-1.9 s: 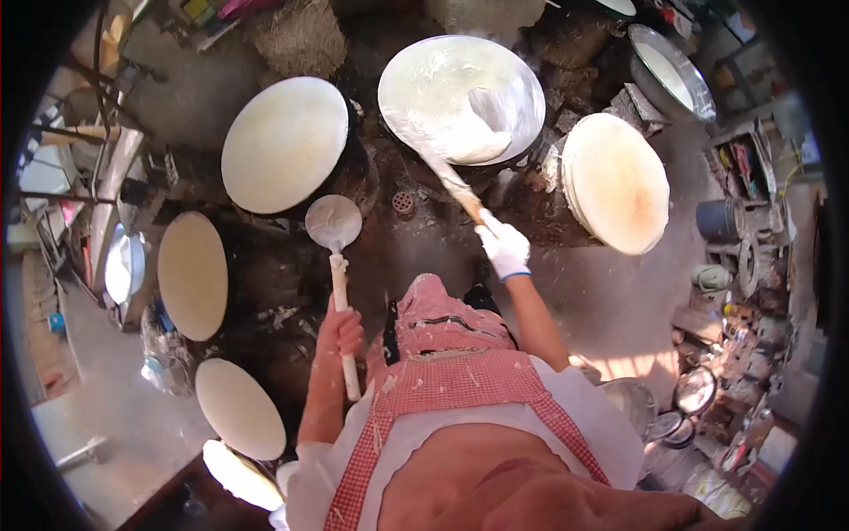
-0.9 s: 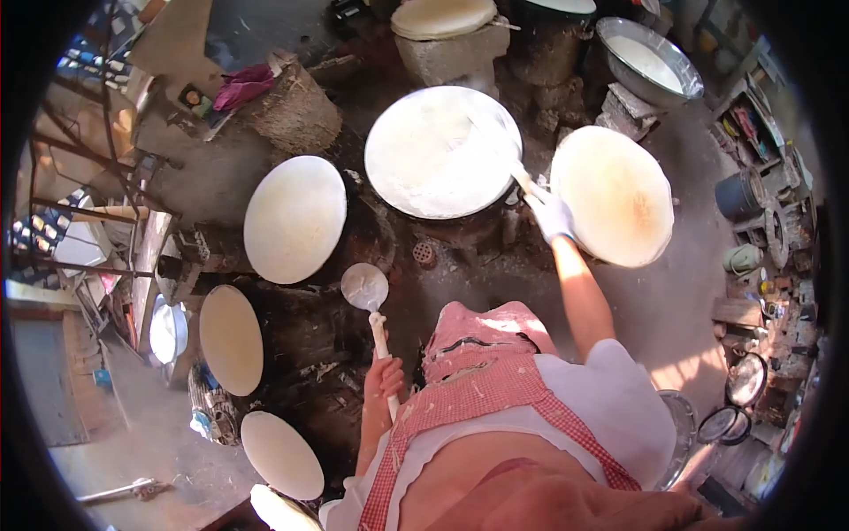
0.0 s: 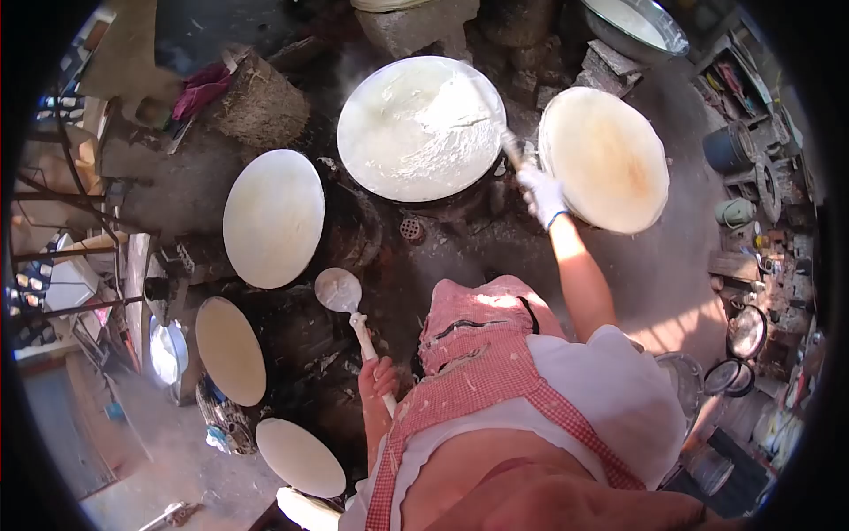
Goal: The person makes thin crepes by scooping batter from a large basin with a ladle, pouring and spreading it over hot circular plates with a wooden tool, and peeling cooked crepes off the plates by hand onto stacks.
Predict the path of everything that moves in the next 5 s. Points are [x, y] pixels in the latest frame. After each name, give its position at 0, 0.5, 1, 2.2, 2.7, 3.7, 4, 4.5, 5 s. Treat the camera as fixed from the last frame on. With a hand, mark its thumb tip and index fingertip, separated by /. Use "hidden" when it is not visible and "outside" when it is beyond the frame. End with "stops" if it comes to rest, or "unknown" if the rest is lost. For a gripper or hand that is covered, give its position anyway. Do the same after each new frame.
metal ladle with wooden handle: [358, 325] [361, 315] [373, 206] [371, 405] [527, 463] [572, 441] [561, 443] [539, 444] [552, 451]
long wooden spreader: [497, 122] [483, 129] [511, 140] [287, 325] [442, 492] [530, 470] [571, 483] [568, 475] [577, 476]
left hand: [373, 359]/[372, 334] [368, 334]/[367, 324] [384, 215]/[375, 217] [391, 405]/[380, 399] [527, 455]/[530, 455] [569, 436]/[569, 435] [554, 440]/[554, 439] [532, 441]/[532, 439] [545, 451]/[544, 449]
right hand: [519, 176]/[518, 169] [512, 151]/[509, 134] [545, 184]/[547, 167] [348, 303]/[352, 299] [436, 459]/[429, 454] [479, 466]/[473, 468] [528, 496]/[528, 501] [524, 498]/[526, 504] [536, 501]/[537, 506]

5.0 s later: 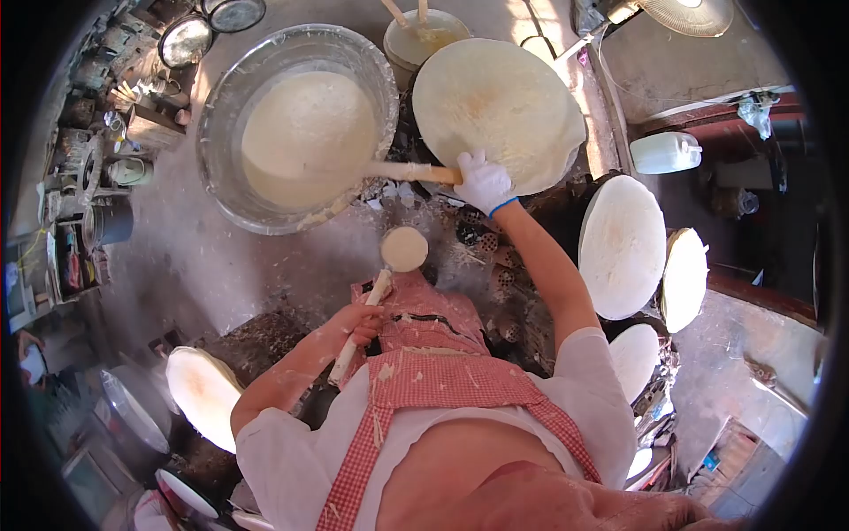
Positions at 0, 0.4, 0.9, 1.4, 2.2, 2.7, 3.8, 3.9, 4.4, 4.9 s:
metal ladle with wooden handle: [379, 288] [369, 284] [378, 289] [370, 283] [375, 257] [418, 245] [597, 256] [605, 260] [596, 252] [345, 199]
long wooden spreader: [387, 170] [428, 196] [434, 195] [418, 186] [506, 26] [693, 53] [720, 336] [701, 343] [713, 334] [559, 110]
thin round crepe: [497, 115] [497, 113] [495, 109] [499, 110] [513, 73] [607, 32] [704, 273] [689, 280] stops
left hand: [383, 308]/[385, 301] [376, 305]/[383, 287] [379, 309]/[382, 299] [376, 304]/[381, 288] [372, 285]/[379, 265] [412, 275]/[416, 258] [590, 269]/[595, 262] [597, 272]/[602, 266] [586, 264]/[579, 280] [358, 235]/[351, 203]
right hand: [466, 174]/[472, 165] [506, 199]/[511, 178] [526, 174]/[524, 164] [526, 178]/[525, 168] [585, 102]/[592, 103] [688, 81]/[688, 82] [697, 319]/[697, 319] [682, 320]/[682, 321] [676, 335]/[679, 337] [575, 163]/[572, 157]

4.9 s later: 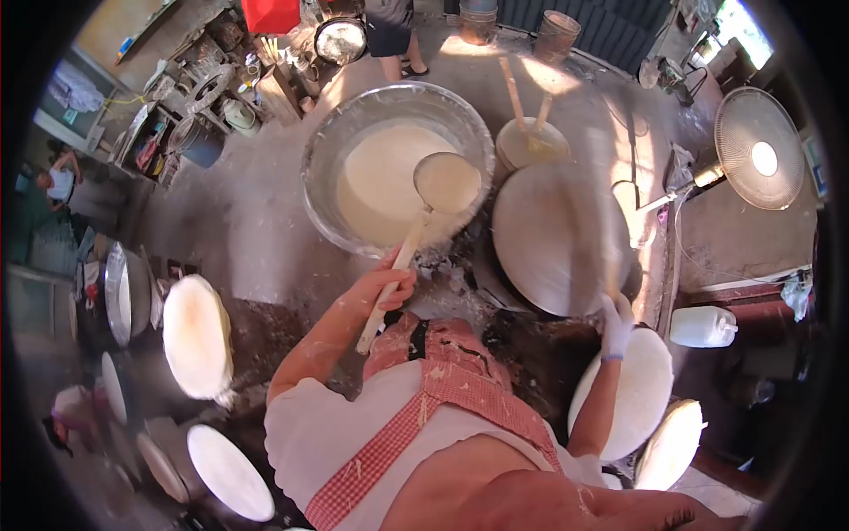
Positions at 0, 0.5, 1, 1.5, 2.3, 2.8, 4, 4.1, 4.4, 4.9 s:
metal ladle with wooden handle: [413, 239] [353, 212] [359, 157] outside [367, 207] [568, 244] [482, 195] [478, 193] [476, 194] [466, 202]
long wooden spreader: [610, 246] [407, 189] [421, 196] outside [427, 289] [599, 377] [581, 234] [571, 226] [569, 243] [591, 245]
left hand: [408, 271]/[416, 245] [358, 220]/[358, 219] [360, 159]/[352, 167] outside [365, 199]/[352, 203] [558, 262]/[554, 248] [448, 213]/[469, 192] [444, 213]/[466, 193] [442, 213]/[465, 190] [447, 230]/[458, 197]
right hand: [606, 296]/[606, 291] [430, 208]/[443, 216] [432, 232]/[449, 239] [479, 8]/outside [432, 344]/[444, 343] [540, 438]/[557, 438] [557, 281]/[560, 277] [553, 276]/[557, 272] [547, 281]/[548, 278] [598, 310]/[593, 304]

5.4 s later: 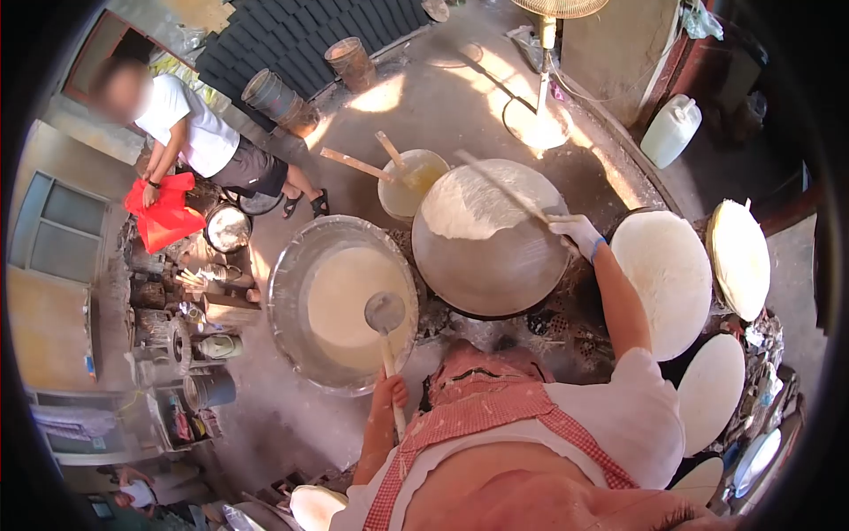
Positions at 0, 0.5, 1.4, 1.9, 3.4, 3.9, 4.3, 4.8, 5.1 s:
metal ladle with wooden handle: [389, 356] [388, 368] [383, 387] [361, 389] [405, 396] [401, 397] [382, 389] [389, 348] [427, 305]
long wooden spreader: [511, 194] [478, 220] [485, 227] [550, 325] [538, 301] [495, 262] [511, 280] [527, 272] [539, 284]
left hand: [400, 376]/[390, 361] [400, 387]/[393, 374] [394, 405]/[391, 388] [364, 404]/[357, 410] [405, 414]/[400, 416] [401, 414]/[396, 416] [381, 401]/[371, 411] [389, 359]/[380, 372] [435, 318]/[424, 323]
right hand: [552, 225]/[547, 221] [533, 233]/[528, 233] [526, 232]/[520, 224] [562, 404]/[568, 389] [552, 361]/[558, 349] [527, 318]/[533, 309] [522, 344]/[526, 332] [565, 323]/[569, 312] [564, 343]/[573, 332]

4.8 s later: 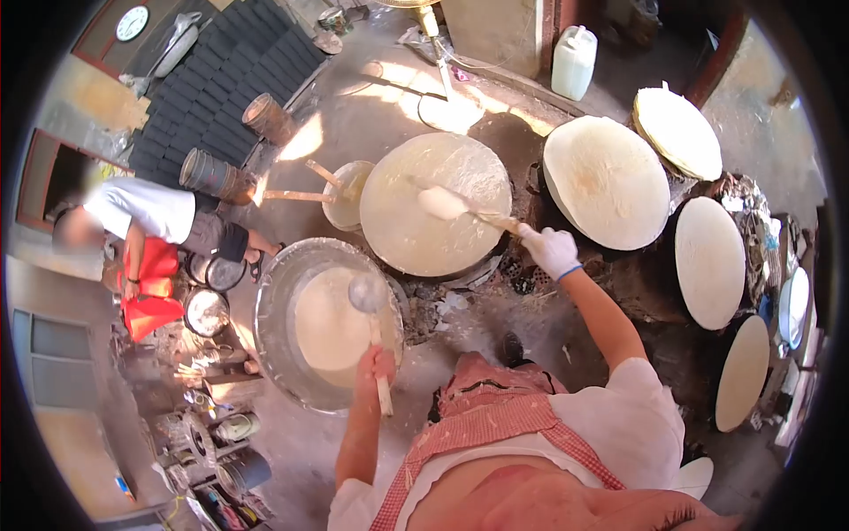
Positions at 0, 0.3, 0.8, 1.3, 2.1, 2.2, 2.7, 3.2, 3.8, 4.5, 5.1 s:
metal ladle with wooden handle: [374, 332] [389, 268] [392, 297] [444, 337] [486, 318] [497, 316] [486, 328] [459, 297] [539, 255] [561, 234] [407, 346]
long wooden spreader: [471, 210] [488, 218] [470, 266] [492, 272] [624, 278] [616, 276] [541, 181] [587, 93] [726, 38] [743, 157] [484, 125]
thin round crepe: [605, 182] [605, 182] [605, 182] [605, 182] [605, 182] [605, 182] [608, 181] [619, 163] [660, 67] [674, 137] [680, 130]
left hand: [379, 343]/[374, 358] [401, 277]/[393, 287] [410, 302]/[404, 306] [446, 349]/[447, 356] [477, 332]/[489, 329] [493, 329]/[499, 321] [482, 343]/[482, 345] [454, 310]/[457, 306] [537, 271]/[546, 260] [560, 250]/[567, 239] [418, 361]/[416, 349]
right hand: [528, 241]/[526, 229] [538, 262]/[541, 248] [519, 321]/[521, 299] [545, 330]/[556, 324] [622, 343]/[623, 354] [618, 342]/[619, 353] [581, 239]/[595, 233] [648, 170]/[650, 173] [719, 53]/[722, 59] [716, 168]/[712, 177] [529, 156]/[528, 158]

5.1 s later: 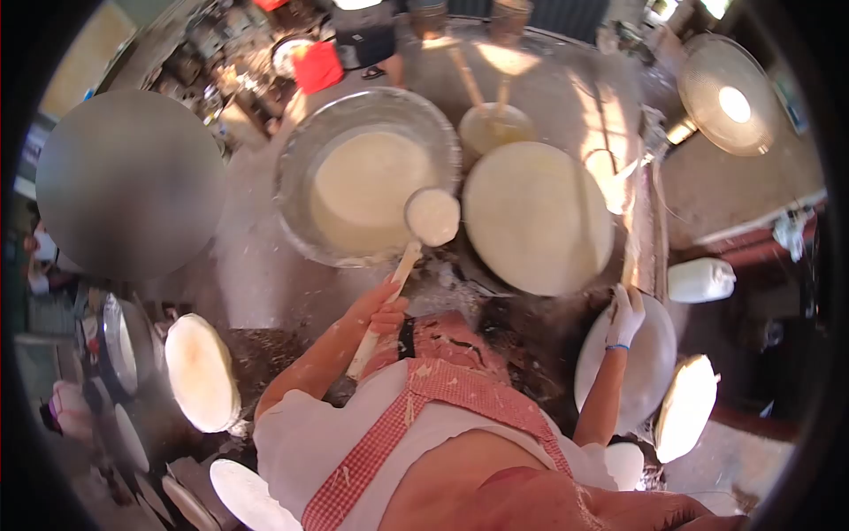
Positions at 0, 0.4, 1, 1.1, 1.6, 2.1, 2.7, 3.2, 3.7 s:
metal ladle with wooden handle: [405, 265] [322, 225] [320, 188] [300, 159] [166, 58] [321, 180] [579, 412] [648, 350] [655, 327]
long wooden spreader: [631, 232] [367, 201] [370, 209] [365, 185] [313, 12] [403, 240] [543, 463] [626, 429] [642, 382]
left hand: [396, 284]/[405, 275] [327, 229]/[329, 228] [323, 188]/[318, 196] [300, 161]/[296, 171] [171, 82]/[173, 56] [306, 214]/[319, 192] [577, 403]/[577, 419] [633, 348]/[654, 346] [635, 329]/[660, 318]
right hand: [622, 287]/[620, 286] [389, 212]/[404, 212] [383, 235]/[401, 241] [385, 223]/[403, 227] [373, 133]/[394, 117] [410, 350]/[424, 343] [489, 512]/[490, 516] [579, 464]/[591, 462] [614, 406]/[615, 405]

